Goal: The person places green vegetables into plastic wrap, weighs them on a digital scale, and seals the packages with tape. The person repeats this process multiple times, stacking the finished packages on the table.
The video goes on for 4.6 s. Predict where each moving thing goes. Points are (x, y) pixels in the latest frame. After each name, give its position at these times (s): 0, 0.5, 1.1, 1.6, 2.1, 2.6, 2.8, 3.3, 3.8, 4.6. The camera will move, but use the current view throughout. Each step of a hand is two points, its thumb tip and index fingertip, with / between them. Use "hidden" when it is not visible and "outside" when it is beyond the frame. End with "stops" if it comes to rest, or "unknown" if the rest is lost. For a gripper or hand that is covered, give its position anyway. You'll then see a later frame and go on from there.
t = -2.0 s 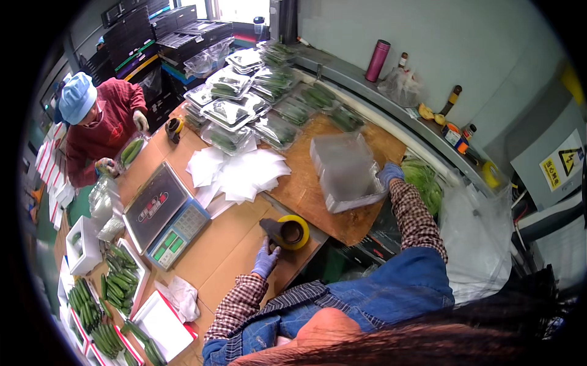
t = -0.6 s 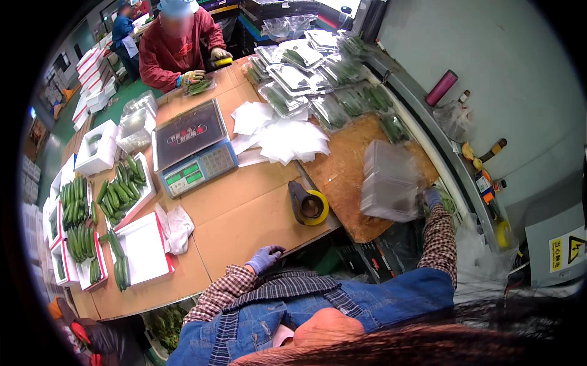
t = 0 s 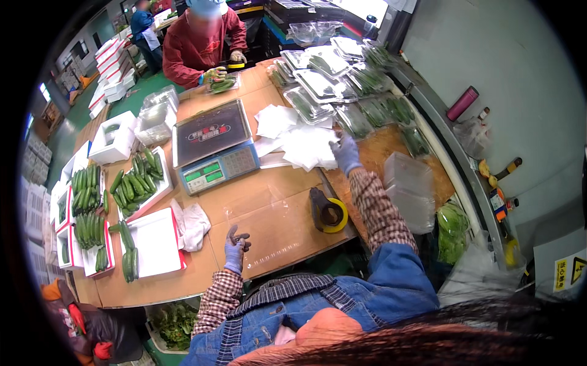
white paper pad: hidden hidden hidden (348, 141) (343, 164) (381, 125) (325, 161) (260, 241) (261, 240) (265, 240)
white paper pad: hidden hidden hidden hidden hidden (360, 157) (361, 170) (362, 206) stops
left hand: (244, 238)/(235, 225) (227, 244)/(211, 231) (242, 248)/(237, 235) (241, 243)/(239, 233) (248, 245)/(250, 238) (236, 243)/(237, 236) (227, 241)/(225, 232) (268, 258)/(266, 247) (251, 254)/(248, 244) (148, 271)/(127, 257)
right hand: (326, 146)/(335, 138) (335, 143)/(343, 142) (334, 155)/(335, 154) (352, 143)/(358, 141) (347, 165)/(350, 164) (384, 127)/(386, 130) (337, 161)/(339, 159) (273, 243)/(281, 236) (277, 233)/(285, 221) (192, 254)/(186, 245)

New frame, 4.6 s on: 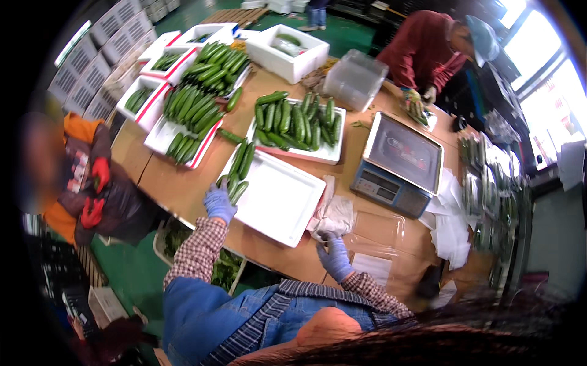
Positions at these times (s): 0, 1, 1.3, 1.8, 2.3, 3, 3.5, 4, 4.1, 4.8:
bunch of three cucumbers: (231, 188) (255, 198) (312, 202) (333, 209) (375, 254) (374, 266) (371, 263) (362, 259) stops
green cucumber: (248, 160) (248, 160) (248, 160) (248, 160) (248, 160) (248, 160) (248, 160) (248, 160) (258, 155) (363, 262)
left hand: (236, 209)/(221, 178) (253, 204)/(253, 194) (308, 217)/(308, 202) (325, 217)/(325, 208) (363, 246)/(361, 245) (359, 261)/(366, 249) (363, 260)/(371, 250) (266, 171)/(261, 162) (256, 168)/(242, 153) (347, 264)/(359, 253)
right hand: (318, 244)/(320, 233) (253, 197)/(255, 193) (313, 211)/(323, 192) (333, 215)/(337, 199) (379, 253)/(373, 240) (385, 268)/(397, 255) (378, 265)/(390, 254) (388, 264)/(387, 260) stops

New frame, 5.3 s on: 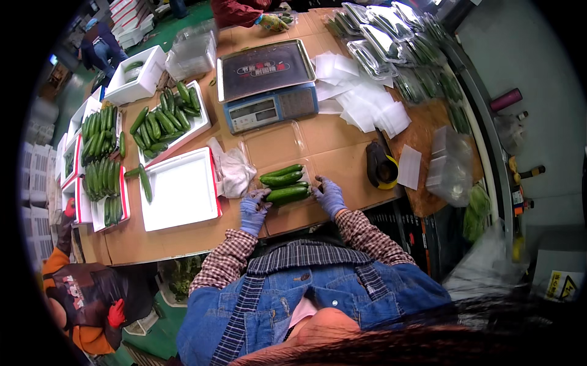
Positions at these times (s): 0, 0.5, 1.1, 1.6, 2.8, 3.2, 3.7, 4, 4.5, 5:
black tape dispenser with yellow roll: (382, 167) (382, 167) (382, 167) (382, 167) (382, 167) (380, 165) (325, 179) (319, 195) (328, 199) (328, 191)
clear plastic clamshell box: (280, 167) (289, 170) (293, 191) (293, 172) (295, 171) (291, 156) stops
bunch of three cucumbers: (284, 184) (284, 184) (294, 191) (294, 172) (294, 171) (289, 155) (292, 158) (293, 158) (297, 162) (293, 158)
green cucumber: (287, 192) (295, 194) (294, 200) (292, 177) hidden hidden hidden hidden hidden hidden
left hand: (272, 204)/(267, 191) (246, 148)/(245, 145) (259, 209)/(260, 205) (258, 193)/(262, 190) (293, 201)/(300, 172) (291, 180)/(300, 159) (290, 169)/(299, 158) (293, 169)/(295, 169) (290, 161)/(289, 151) (294, 169)/(295, 150)
right hand: (315, 187)/(319, 177) (323, 192)/(328, 185) (326, 197)/(324, 193) (323, 188)/(323, 178) (336, 177)/(341, 171) (367, 185)/(375, 175) (332, 202)/(332, 188) (328, 220)/(331, 203) (329, 193)/(334, 197) (334, 189)/(336, 190)

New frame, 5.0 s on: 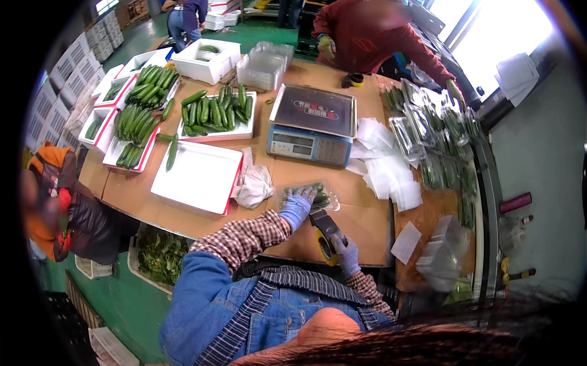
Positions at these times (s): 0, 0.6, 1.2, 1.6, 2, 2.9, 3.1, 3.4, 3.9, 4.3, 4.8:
black tape dispenser with yellow roll: (327, 235) (313, 228) (341, 230) (366, 223) stops
clear plastic clamshell box: (309, 197) (295, 195) (297, 198) (294, 215) (294, 210) (460, 208) (467, 215) stops
bunch of three cucumbers: (309, 196) (292, 187) (297, 199) (294, 215) (293, 210) (460, 207) (467, 215) stops
clear box of cucumbers: hidden hidden (446, 197) (446, 197) (446, 197) (446, 197) (445, 196) (448, 191) (446, 178) (439, 173) (439, 173)
left hand: (305, 206)/(313, 190) (290, 204)/(287, 178) (291, 210)/(295, 190) (283, 234)/(286, 216) (267, 209)/(262, 196) (287, 210)/(289, 209) (295, 208)/(297, 207) (295, 209)/(296, 208) (294, 209)/(295, 208) (291, 209)/(291, 207) (298, 207)/(299, 204)
right hand: (334, 236)/(335, 238) (314, 234)/(319, 238) (337, 235)/(347, 240) (348, 229)/(366, 218) (313, 215)/(317, 218) (451, 204)/(459, 209) (430, 212)/(452, 206) (439, 201)/(453, 192) (456, 189)/(463, 183) (451, 271)/(452, 278) (464, 275)/(462, 278)

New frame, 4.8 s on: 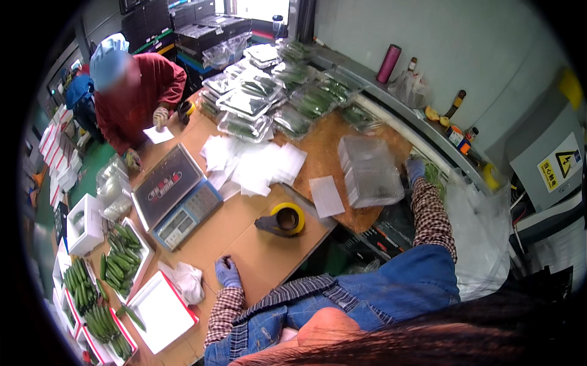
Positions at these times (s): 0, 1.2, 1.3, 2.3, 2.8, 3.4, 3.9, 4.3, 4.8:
white paper pad: (327, 196) (237, 265) (237, 268) (225, 275) stops
green cucumber: (134, 318) (134, 318) (134, 318) (134, 318) (135, 311) (185, 295) (191, 298) (191, 289) (191, 286)
short green cucumber: hidden hidden hidden (124, 294) (124, 294) (124, 294) (122, 294) (122, 295) (119, 355)
clear plastic clamshell box: (378, 176) (222, 257) stops
left hand: (230, 262)/(228, 259) (224, 290)/(218, 283) (232, 287)/(226, 280) (154, 310)/(146, 307) (144, 316)/(135, 313) (160, 306)/(157, 299) (134, 293)/(127, 296) (130, 297)/(129, 298) (127, 350)/(124, 350)
right hand: (405, 160)/(406, 163) (243, 255)/(246, 254) (245, 256)/(248, 254) (225, 263)/(217, 251) (190, 294)/(184, 290) (180, 288)/(187, 293) (186, 290)/(193, 293) (187, 283)/(191, 282) (186, 279)/(189, 279)

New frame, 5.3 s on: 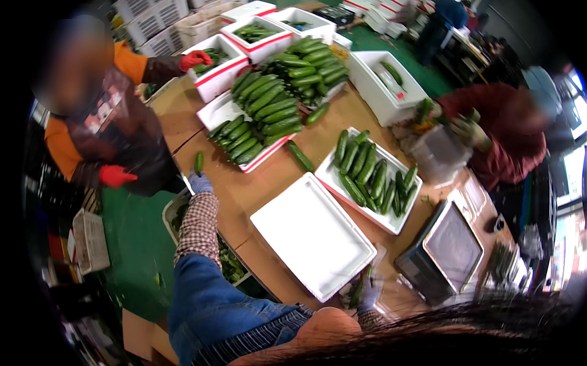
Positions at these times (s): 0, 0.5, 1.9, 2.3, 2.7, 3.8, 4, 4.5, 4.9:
green cucumber: (360, 286) (360, 285) (385, 352) (393, 319) (373, 318) stops
short green cucumber: (199, 164) (212, 169) hidden hidden hidden hidden hidden hidden hidden
pair of green cucumbers: (359, 192) (359, 192) (371, 334) (366, 332) (356, 325) (362, 325) stops
green cucumber: hidden hidden hidden hidden hidden (356, 171) (375, 225) (382, 316) (379, 312)
left hand: (202, 172)/(195, 169) (322, 169)/(324, 160) (356, 339)/(381, 332) (345, 338)/(365, 334) (348, 334)/(363, 331) (355, 180)/(352, 167) (366, 237)/(371, 219) (373, 314)/(383, 308) (377, 303)/(386, 294)
right hand: (366, 276)/(364, 273) (362, 271)/(359, 273) (396, 351)/(395, 350) (391, 338)/(399, 330) (371, 334)/(381, 326) (364, 334)/(379, 325) (367, 333)/(381, 324) (382, 335)/(396, 331) (388, 323)/(394, 316)

